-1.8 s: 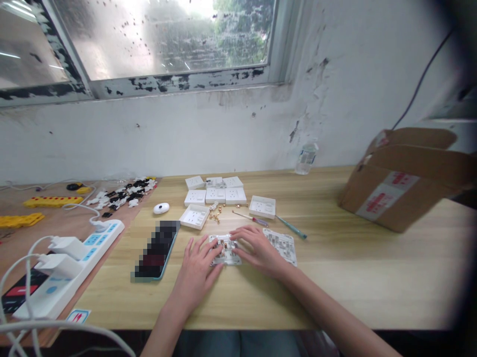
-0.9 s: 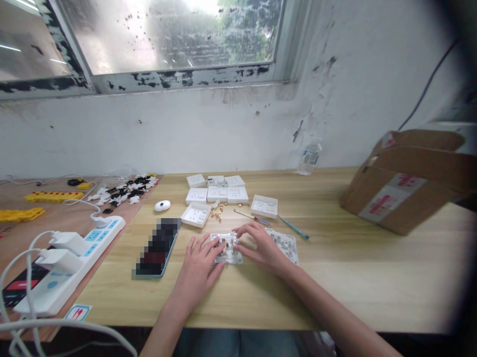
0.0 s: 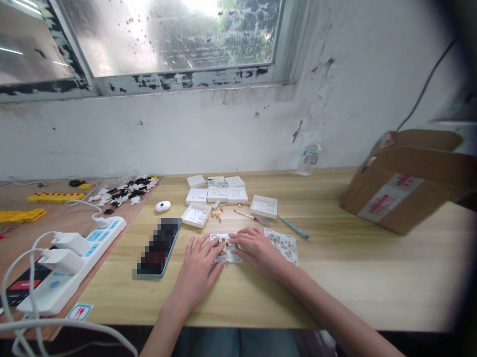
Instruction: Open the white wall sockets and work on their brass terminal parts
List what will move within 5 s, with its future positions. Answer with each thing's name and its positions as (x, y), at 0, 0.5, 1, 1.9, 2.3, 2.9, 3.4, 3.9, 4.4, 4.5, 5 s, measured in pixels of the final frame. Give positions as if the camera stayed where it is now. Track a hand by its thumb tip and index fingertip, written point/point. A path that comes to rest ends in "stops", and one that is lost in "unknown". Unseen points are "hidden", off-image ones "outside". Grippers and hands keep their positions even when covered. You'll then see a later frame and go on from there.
left hand: (223, 261)/(228, 246) (223, 261)/(227, 247) (222, 261)/(227, 247) (222, 261)/(227, 247) (222, 261)/(227, 248) (227, 261)/(240, 242) (227, 261)/(242, 241) (228, 261)/(241, 242) (219, 260)/(221, 239) stops
right hand: (235, 250)/(228, 244) (236, 250)/(227, 243) (238, 252)/(227, 241) (234, 251)/(230, 236) (235, 251)/(230, 238) (239, 251)/(234, 236) (242, 253)/(235, 241) (246, 254)/(233, 246) (250, 261)/(229, 249) stops

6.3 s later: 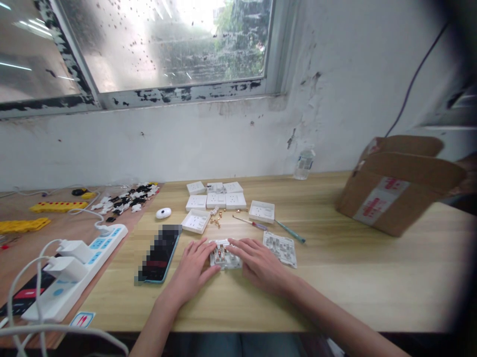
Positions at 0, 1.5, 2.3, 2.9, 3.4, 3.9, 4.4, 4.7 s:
white socket base plate: (225, 254) (223, 248) (218, 244) (218, 242) (223, 249) (229, 252) (229, 255) (227, 259)
socket inner pin-hole module: hidden (225, 190) (224, 189) (225, 182) (243, 236) (247, 239) (225, 257) (224, 259)
left hand: (219, 266)/(220, 245) (217, 270)/(221, 246) (218, 271)/(222, 246) (217, 271)/(221, 246) (220, 272)/(221, 249) (220, 276)/(217, 245) stops
right hand: (247, 264)/(227, 251) (225, 201)/(223, 195) (222, 190)/(223, 186) (220, 186)/(221, 179) (244, 240)/(241, 240) (249, 250)/(244, 233) (224, 273)/(224, 248) (223, 274)/(223, 250)

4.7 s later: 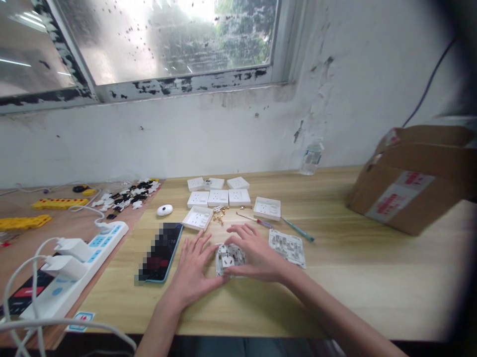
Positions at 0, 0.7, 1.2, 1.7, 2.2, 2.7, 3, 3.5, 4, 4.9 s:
white socket base plate: (232, 261) (235, 263) (236, 265) (237, 271) (237, 271) (237, 271) (237, 271) hidden hidden hidden
white socket cover with switch: (267, 208) (267, 208) (267, 208) (267, 207) (237, 240) (232, 251) (233, 256) (234, 260) stops
left hand: (226, 276)/(222, 248) (223, 267)/(225, 248) (224, 267)/(225, 249) (215, 251)/(217, 237) (228, 258)/(223, 220) (224, 273)/(217, 225) (224, 280)/(223, 237) (225, 281)/(227, 241) (228, 282)/(229, 242) (218, 255)/(222, 237)
right hand: (226, 274)/(227, 248) (231, 269)/(228, 250) (230, 272)/(228, 250) (273, 212)/(273, 215) (245, 219)/(246, 230) (247, 278)/(238, 219) (246, 277)/(236, 224) (247, 280)/(234, 244) (250, 285)/(237, 246) (244, 282)/(235, 249)

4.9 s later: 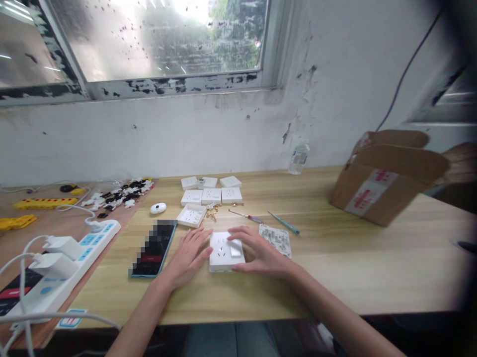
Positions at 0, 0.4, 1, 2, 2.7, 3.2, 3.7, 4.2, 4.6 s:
white socket cover with switch: (227, 252) (226, 252) (226, 253) (260, 186) stops
white socket base plate: (276, 239) (276, 239) (276, 239) (276, 239) (263, 248) (237, 254) stops
socket inner pin-hole module: (201, 181) (201, 181) (201, 181) (200, 181) (200, 191) (192, 198) (192, 214) (214, 194) (214, 195)
small white switch module: (210, 206) (210, 206) (210, 206) (210, 206) (210, 206) (210, 206) (216, 204) (230, 193) (232, 196)
left hand: (211, 249)/(215, 232) (218, 267)/(218, 236) (218, 270)/(218, 237) (206, 187)/(208, 182) (205, 195)/(206, 192) (194, 205)/(199, 199) (196, 222)/(202, 213) (214, 197)/(220, 192) (213, 206)/(219, 191)
right hand: (235, 272)/(228, 242) (234, 274)/(226, 246) (236, 278)/(225, 245) (259, 190)/(267, 184) (269, 263)/(252, 243) (220, 214)/(216, 212) (217, 205)/(218, 206) (232, 196)/(231, 197) (235, 200)/(230, 192)

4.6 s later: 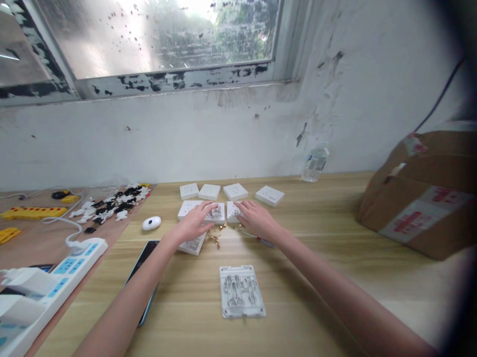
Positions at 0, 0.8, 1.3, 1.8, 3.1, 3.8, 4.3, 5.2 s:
white socket cover with switch: (192, 243) (185, 237) (182, 240) stops
small red-handled screwdriver: (262, 240) (263, 239) hidden hidden (281, 243) stops
small brass terminal parts: (215, 238) (215, 238) (222, 229) hidden (223, 241) (227, 243) (226, 244) (227, 248)
left hand: (213, 223)/(221, 205) (199, 266)/(204, 249) (233, 252)/(228, 228) (240, 246)/(231, 226) (218, 248)/(224, 246) (225, 251)/(226, 250) (223, 250)/(224, 246) (226, 259)/(226, 255)
right hand: (240, 215)/(234, 205) (275, 238)/(272, 243) (253, 231)/(250, 220) (260, 225)/(256, 214) (236, 239)/(227, 234) (236, 268)/(230, 254) (224, 259)/(224, 237) (228, 265)/(233, 270)

